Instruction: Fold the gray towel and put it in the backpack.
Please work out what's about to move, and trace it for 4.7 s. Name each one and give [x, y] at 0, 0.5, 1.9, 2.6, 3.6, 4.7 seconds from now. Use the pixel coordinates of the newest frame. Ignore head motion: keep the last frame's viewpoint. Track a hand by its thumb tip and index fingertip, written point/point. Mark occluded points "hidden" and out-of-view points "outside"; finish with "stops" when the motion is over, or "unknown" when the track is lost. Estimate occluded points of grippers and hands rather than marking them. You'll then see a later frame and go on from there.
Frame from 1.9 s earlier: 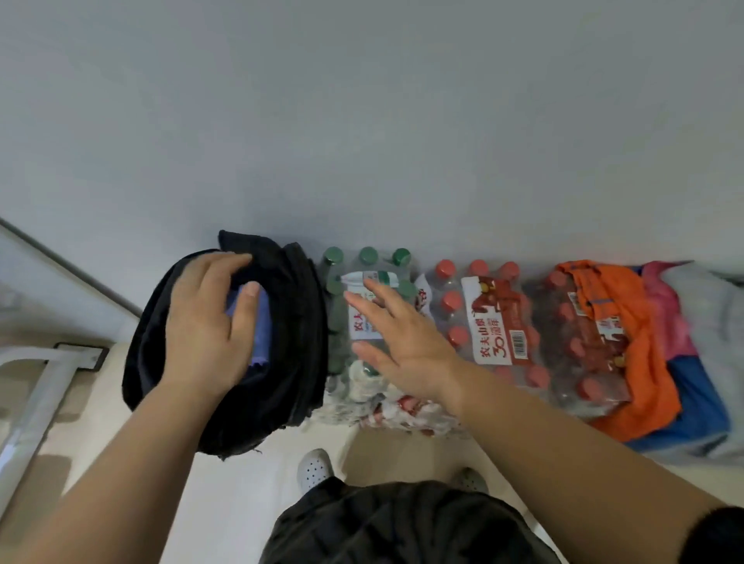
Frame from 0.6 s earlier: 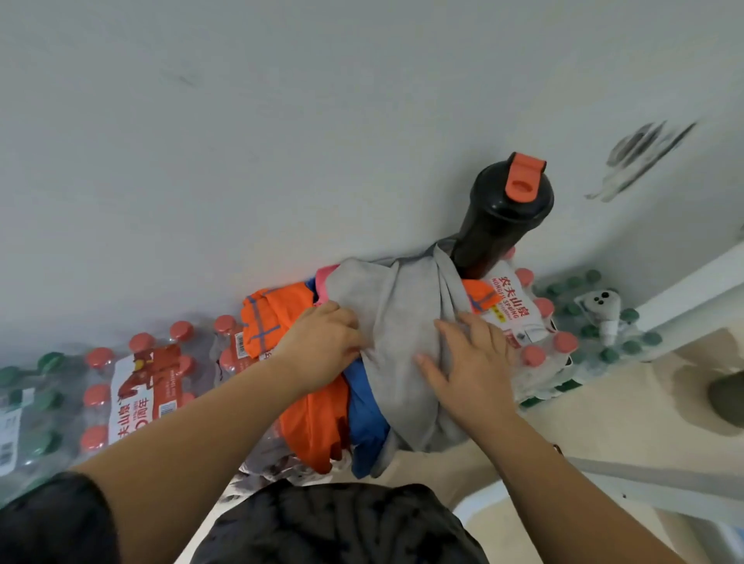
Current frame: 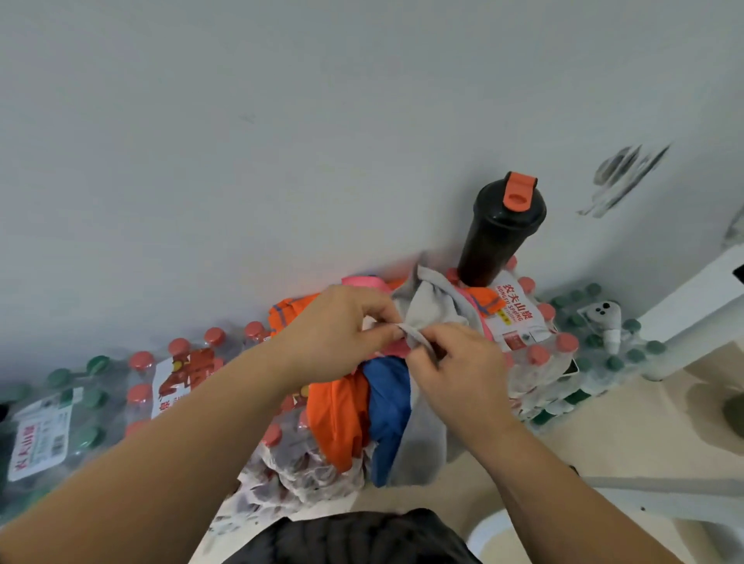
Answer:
gray towel: [425, 361] [273, 503] [185, 544] [244, 400] [266, 384] [244, 383]
left hand: [400, 329]/[401, 333] [233, 448]/[225, 478] outside [34, 361]/[37, 372] [209, 389]/[174, 359] [54, 399]/[51, 405]
right hand: [421, 347]/[421, 356] [293, 446]/[288, 461] [313, 531]/[311, 535] [337, 295]/[335, 293] [269, 377]/[283, 317] [82, 426]/[84, 395]

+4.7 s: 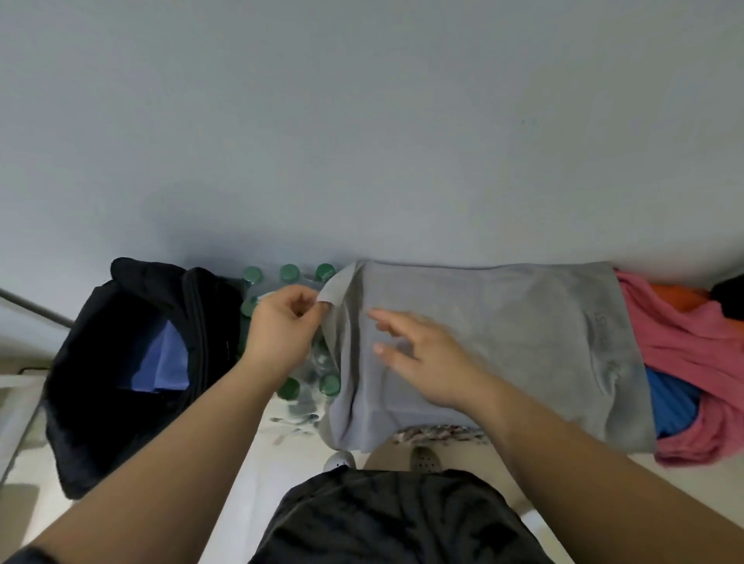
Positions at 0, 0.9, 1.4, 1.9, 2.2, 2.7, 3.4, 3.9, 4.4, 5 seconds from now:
gray towel: [482, 343] [490, 337] [469, 367] [567, 361] [536, 360] [542, 350] [535, 326] [530, 329] [505, 347] [360, 336]
left hand: [325, 302]/[324, 308] [349, 352]/[340, 365] [344, 394]/[340, 407] [512, 370]/[509, 368] [539, 393]/[533, 372] [574, 394]/[568, 358] [438, 405]/[429, 427] [440, 426]/[441, 437] [396, 438]/[416, 419] [241, 451]/[258, 412]
right hand: [376, 343]/[366, 311] [385, 273]/[375, 263] [412, 274]/[404, 266] [496, 251]/[498, 246] [511, 301]/[511, 274] [516, 297]/[512, 271] [456, 332]/[445, 306] [412, 334]/[413, 300] [365, 322]/[393, 281] [240, 342]/[258, 294]

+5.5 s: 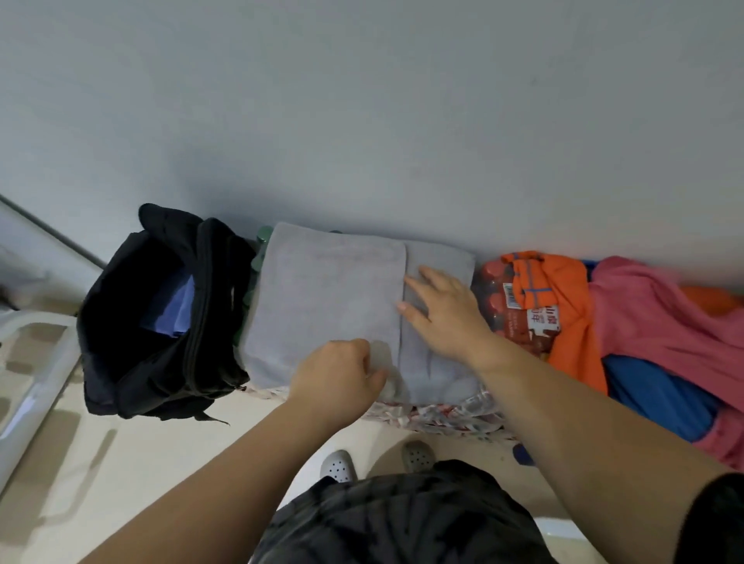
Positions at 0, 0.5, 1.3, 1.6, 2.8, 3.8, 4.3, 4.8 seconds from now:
gray towel: [363, 312] [372, 313] [417, 300] [393, 314] [387, 312] [379, 344] [377, 347] [362, 383]
left hand: [381, 365]/[361, 370] [403, 372]/[387, 385] [428, 368]/[420, 379] [456, 388]/[445, 396] [365, 342]/[330, 292] [303, 294]/[313, 271] [297, 291]/[300, 292] [272, 336]/[263, 334]
right hand: [402, 303]/[408, 276] [393, 295]/[393, 261] [452, 214]/[435, 219] [445, 277]/[445, 257] [387, 340]/[409, 285] [450, 292]/[460, 286] [463, 311]/[464, 297] [496, 379]/[496, 376]

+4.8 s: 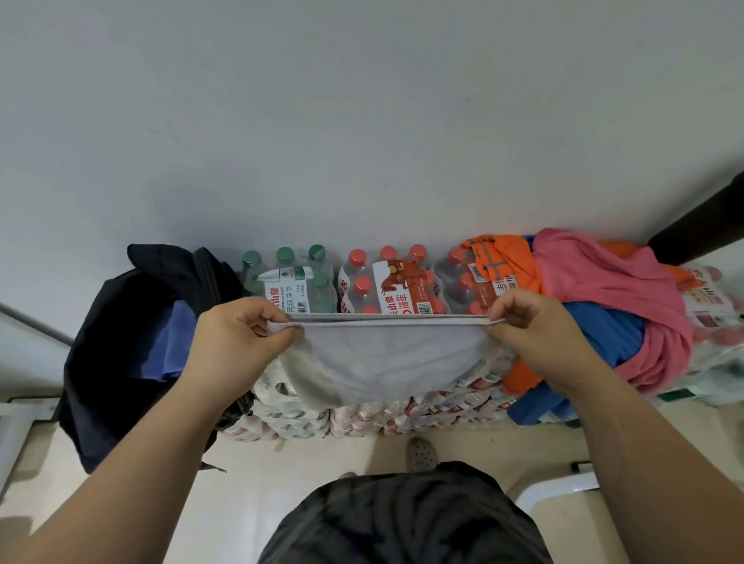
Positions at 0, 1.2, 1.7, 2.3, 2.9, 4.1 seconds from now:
gray towel: [384, 355] [377, 357] [375, 377] [374, 325] [370, 270] [368, 295]
left hand: [295, 333]/[290, 329] [295, 305]/[286, 302] [295, 363]/[292, 357] [298, 272]/[297, 270] [294, 220]/[291, 215] [353, 297]/[330, 265]
right hand: [488, 328]/[488, 323] [481, 353]/[478, 348] [487, 386]/[481, 386] [455, 276]/[449, 274] [433, 216]/[440, 211] [371, 292]/[375, 256]

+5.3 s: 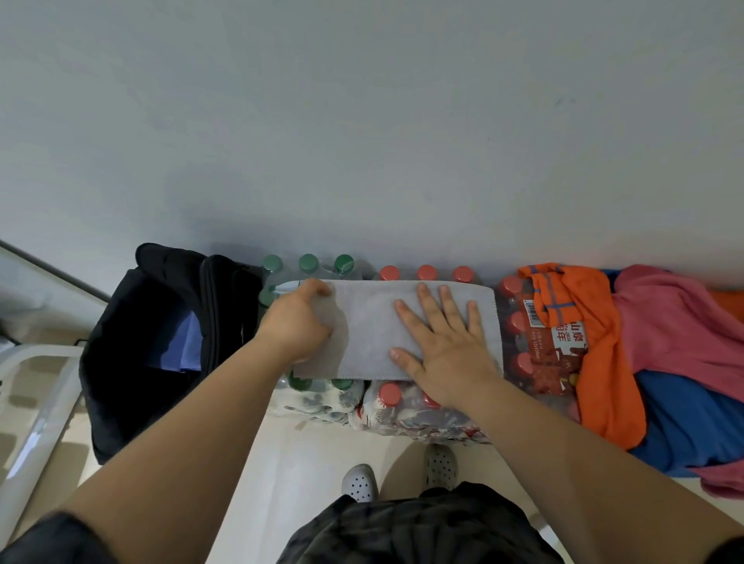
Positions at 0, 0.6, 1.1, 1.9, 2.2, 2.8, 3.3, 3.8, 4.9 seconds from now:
gray towel: [384, 330] [383, 330] [368, 327] [436, 325] [440, 324] [440, 325] [427, 330] [431, 341] [438, 308]
left hand: [324, 323]/[328, 291] [328, 326]/[327, 295] [306, 327]/[307, 280] [453, 330]/[452, 281] [459, 335]/[464, 298] [492, 340]/[467, 288] [413, 336]/[377, 289] [398, 322]/[392, 275] [425, 305]/[420, 279]
right hand: [394, 346]/[402, 296] [395, 344]/[402, 297] [364, 349]/[370, 300] [479, 312]/[461, 305] [475, 321]/[455, 330] [484, 323]/[473, 314] [448, 329]/[433, 296] [468, 379]/[459, 348] [459, 310]/[450, 267]

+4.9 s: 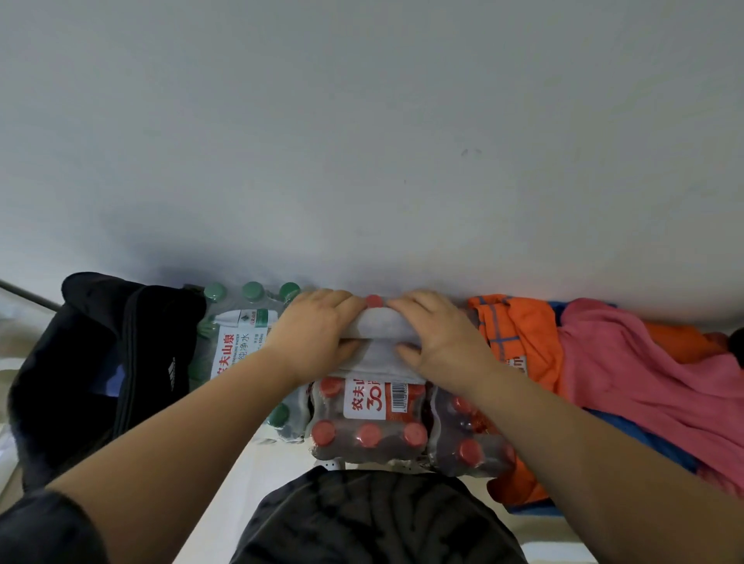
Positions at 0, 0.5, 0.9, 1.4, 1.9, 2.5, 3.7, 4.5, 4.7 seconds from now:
gray towel: [377, 343] [374, 356] [391, 359] [391, 369] [324, 393] [5, 425] [116, 353] [124, 353] [128, 352]
left hand: [362, 340]/[361, 311] [362, 370]/[362, 318] [384, 348]/[380, 310] [387, 364]/[382, 316] [331, 398]/[337, 318] [14, 417]/[7, 374] [103, 361]/[120, 322] [105, 360]/[128, 332] [108, 361]/[130, 332]
right hand: [398, 345]/[390, 300] [380, 414]/[385, 349] [401, 349]/[395, 324] [394, 386]/[394, 331] [345, 349]/[344, 303] [25, 381]/[63, 340] [97, 425]/[110, 343] [93, 419]/[116, 342] [95, 413]/[117, 345]

